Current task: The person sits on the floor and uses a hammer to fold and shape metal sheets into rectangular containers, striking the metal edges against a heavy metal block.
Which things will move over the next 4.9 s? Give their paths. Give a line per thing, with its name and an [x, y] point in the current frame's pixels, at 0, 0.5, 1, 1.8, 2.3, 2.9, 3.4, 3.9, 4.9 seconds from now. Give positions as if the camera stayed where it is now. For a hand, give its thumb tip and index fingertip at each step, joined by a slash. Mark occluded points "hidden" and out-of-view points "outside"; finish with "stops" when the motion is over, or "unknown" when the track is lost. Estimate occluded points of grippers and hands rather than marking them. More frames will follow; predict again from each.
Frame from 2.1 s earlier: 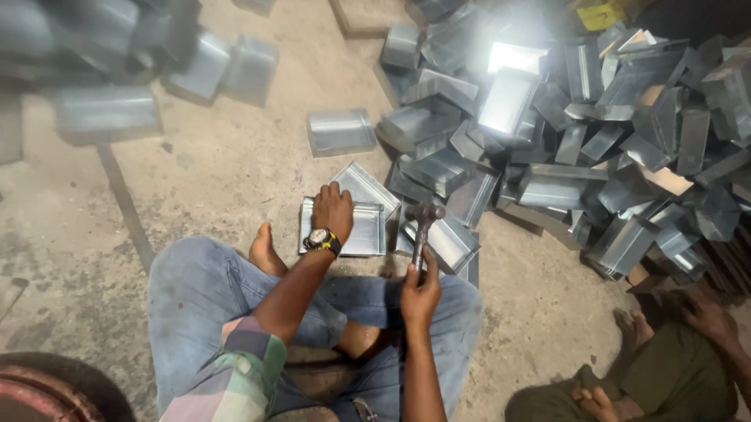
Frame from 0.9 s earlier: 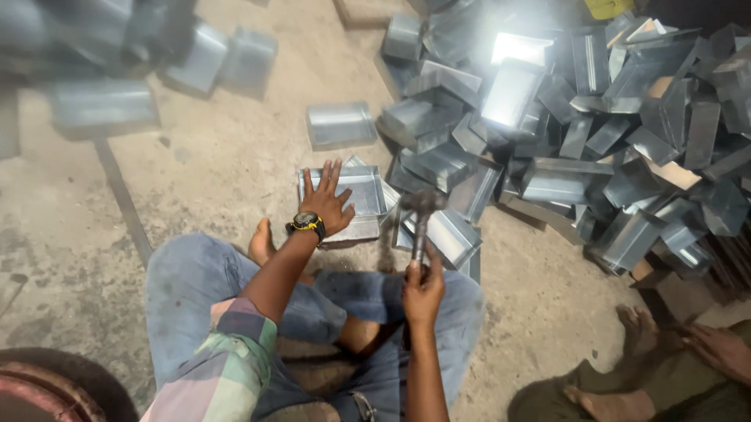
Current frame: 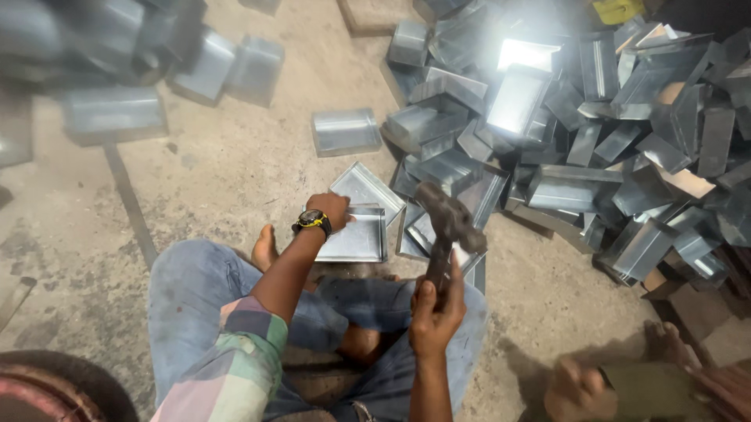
ball-peen hammer: [442, 246] [439, 254] [559, 311] [440, 250] [401, 245] [386, 235] [351, 234] [407, 226] [466, 245]
folded sheet metal tray: [346, 233] [345, 232] [341, 221] [346, 220] [362, 218] [362, 220] [373, 221] [361, 207] [328, 223]
left hand: [353, 221]/[344, 210] [346, 207]/[342, 208] [348, 227]/[347, 207] [335, 219]/[344, 196] [323, 229]/[315, 208] [323, 229]/[318, 214] [325, 228]/[316, 210] [320, 213]/[318, 189] [326, 219]/[333, 208]
right hand: [426, 284]/[450, 256] [432, 279]/[445, 264] [483, 287]/[485, 265] [433, 281]/[435, 261] [389, 256]/[393, 258] [377, 280]/[377, 268] [358, 277]/[368, 244] [399, 280]/[420, 246] [454, 295]/[476, 261]

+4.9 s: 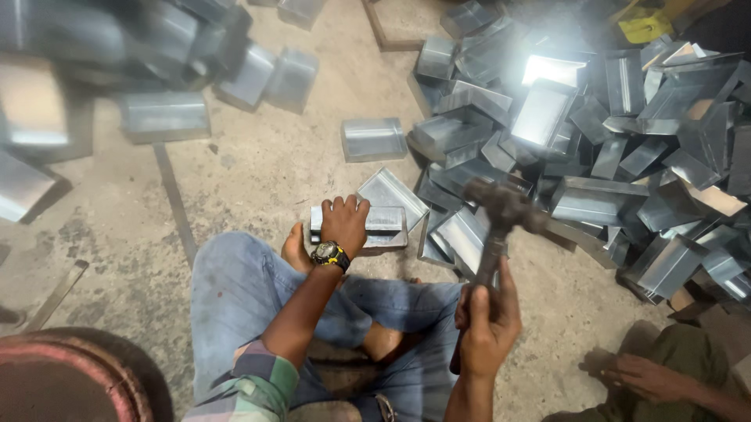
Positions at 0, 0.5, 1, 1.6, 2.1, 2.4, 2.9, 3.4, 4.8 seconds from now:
ball-peen hammer: [493, 246] [422, 238] [419, 244] [463, 222] [406, 237] [402, 234] [444, 251] [429, 270] [427, 270]
folded sheet metal tray: [357, 223] [359, 221] [360, 221] [401, 218] [402, 220] [400, 217] [367, 225] [370, 224] hidden
left hand: [355, 219]/[363, 209] [361, 219]/[368, 208] [362, 215]/[365, 208] [365, 231]/[362, 215] [364, 230]/[362, 215] [366, 232]/[361, 214] [373, 222]/[373, 212] [374, 229]/[376, 211] [333, 204]/[321, 194]
right hand: [479, 294]/[502, 263] [417, 265]/[430, 241] [413, 276]/[428, 251] [444, 277]/[469, 240] [411, 281]/[424, 249] [408, 278]/[419, 248] [435, 285]/[451, 264] [423, 291]/[433, 274] [416, 291]/[429, 279]

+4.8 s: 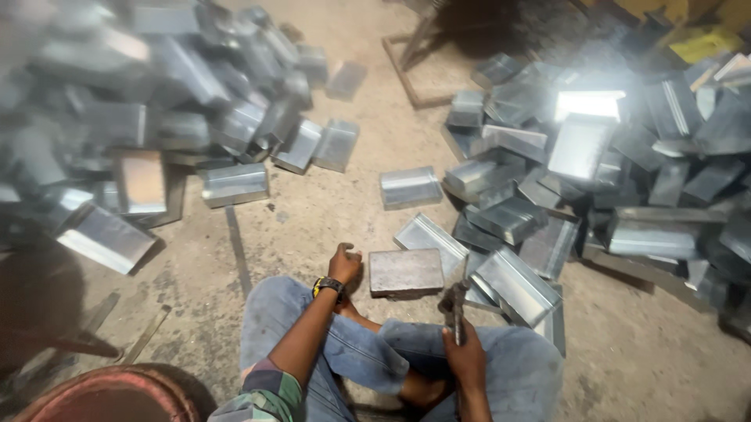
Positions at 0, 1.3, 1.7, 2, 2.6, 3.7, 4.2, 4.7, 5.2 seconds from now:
ball-peen hammer: [456, 307] [448, 312] [446, 307] [451, 302] [454, 307] [499, 274] [479, 275] [454, 262] [471, 271]
folded sheet metal tray: [410, 188] [395, 204] [376, 218] [392, 247] [392, 250] [409, 245] [408, 248] [405, 259] [414, 252]
left hand: [362, 247]/[352, 239] [375, 227]/[377, 226] [384, 216]/[382, 206] [375, 294]/[383, 283] [397, 256]/[377, 225] [409, 255]/[392, 218] [414, 245]/[396, 220] [409, 261]/[393, 231] [410, 265]/[407, 239]
right hand: [446, 329]/[461, 316] [435, 329]/[454, 316] [436, 325]/[450, 312] [439, 323]/[455, 313] [451, 329]/[466, 315] [480, 311]/[499, 292] [467, 307]/[485, 288] [451, 293]/[462, 271] [464, 297]/[478, 276]

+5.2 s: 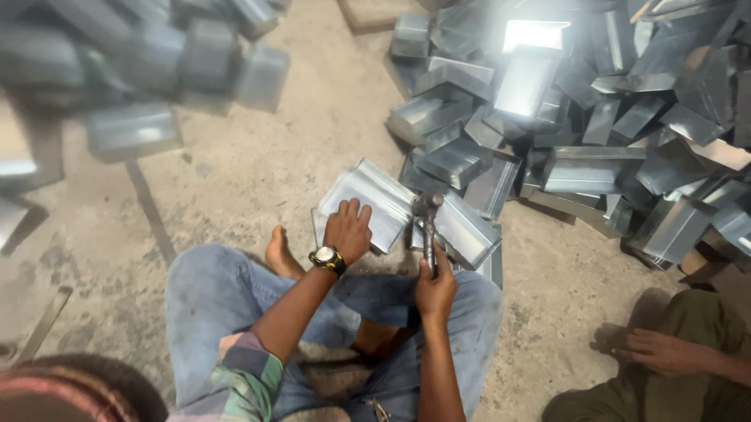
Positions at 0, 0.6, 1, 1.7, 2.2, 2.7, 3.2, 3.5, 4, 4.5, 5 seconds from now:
ball-peen hammer: [428, 232] [405, 232] [451, 234] [435, 227] [442, 237] [500, 244] [455, 237] [409, 232] [452, 240] [462, 252] [367, 237]
folded sheet metal tray: [365, 209] [354, 201] [354, 198] [353, 225] [353, 217] [348, 216] [348, 220] [347, 214] [353, 215] [376, 214] [378, 218]
left hand: [363, 224]/[359, 196] [373, 213]/[358, 168] [372, 210]/[357, 168] [368, 239]/[354, 192] [353, 191]/[351, 193] [360, 223]/[352, 204] [358, 222]/[350, 203] [358, 223]/[350, 202] [342, 220]/[342, 193] [335, 234]/[321, 208] [335, 234]/[322, 208]
right hand: [421, 258]/[435, 237] [409, 265]/[421, 243] [431, 277]/[453, 254] [420, 260]/[438, 242] [432, 266]/[446, 251] [465, 289]/[492, 267] [443, 270]/[457, 247] [412, 271]/[426, 246] [447, 273]/[455, 250] [429, 272]/[439, 259] [377, 262]/[390, 238]

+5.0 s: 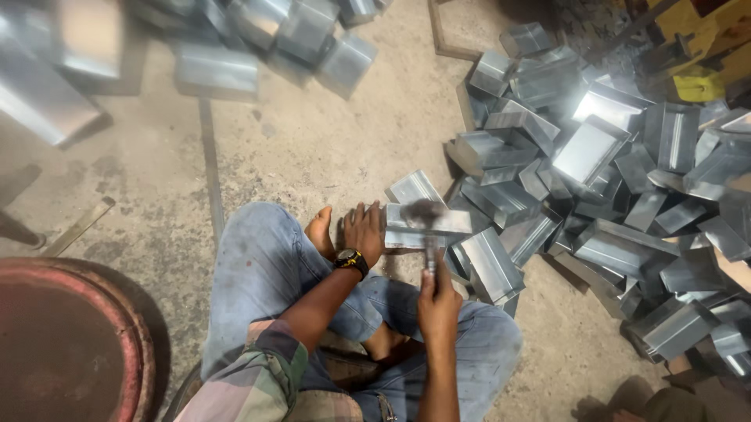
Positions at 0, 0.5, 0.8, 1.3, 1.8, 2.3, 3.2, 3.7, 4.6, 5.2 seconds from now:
ball-peen hammer: [428, 240] [426, 218] [445, 234] [423, 243] [571, 268] [521, 253] [531, 276] [456, 260] [441, 228] [500, 245]
folded sheet metal tray: [427, 225] [428, 223] [430, 225] [433, 225] [413, 214] [413, 211] [400, 217] [398, 218] [440, 221] [404, 212]
left hand: [381, 228]/[376, 201] [381, 225]/[378, 202] [382, 224]/[379, 203] [386, 230]/[382, 202] [416, 204]/[417, 199] [413, 207]/[415, 199] [402, 224]/[404, 205] [399, 219]/[402, 207] [399, 232]/[397, 212] [400, 218]/[409, 204]
right hand: [433, 267]/[449, 248] [427, 250]/[444, 223] [442, 284]/[456, 256] [421, 283]/[438, 260] [524, 306]/[563, 287] [494, 288]/[523, 270] [504, 311]/[532, 294] [444, 292]/[460, 273] [446, 276]/[455, 247] [487, 291]/[506, 270]

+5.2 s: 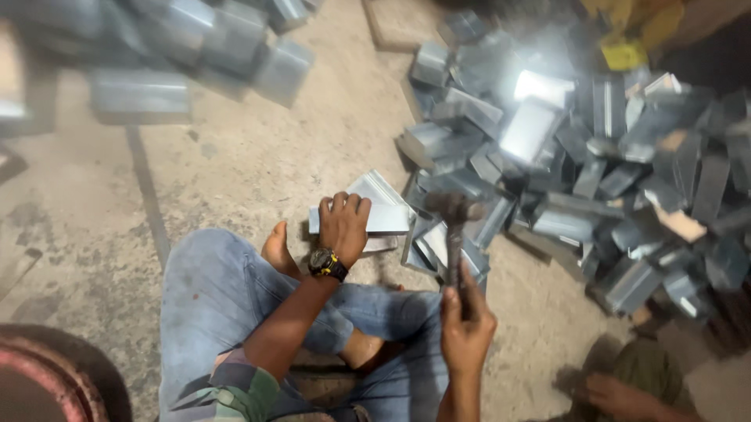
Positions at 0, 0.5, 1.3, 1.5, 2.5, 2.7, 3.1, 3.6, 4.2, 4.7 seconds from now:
ball-peen hammer: [454, 240] [442, 249] [482, 266] [438, 248] [407, 237] [413, 237] [461, 261] [434, 258] [431, 261] [423, 260]
folded sheet metal tray: [359, 219] [353, 222] [385, 216] [387, 220] [374, 220] [380, 215] [363, 227] hidden hidden hidden
left hand: [356, 226]/[363, 210] [360, 227]/[362, 211] [338, 229]/[332, 211] [343, 229]/[337, 214] [343, 233]/[332, 217] [344, 235]/[332, 222] [322, 230]/[305, 220] [254, 92]/[217, 83] [319, 201]/[314, 218] [345, 187]/[351, 172]
right hand: [447, 289]/[463, 264] [430, 296]/[446, 272] [430, 296]/[475, 276] [407, 272]/[423, 253] [396, 275]/[414, 252] [405, 271]/[421, 249] [443, 283]/[464, 270] [424, 287]/[441, 269] [416, 289]/[433, 272] [408, 292]/[426, 275]

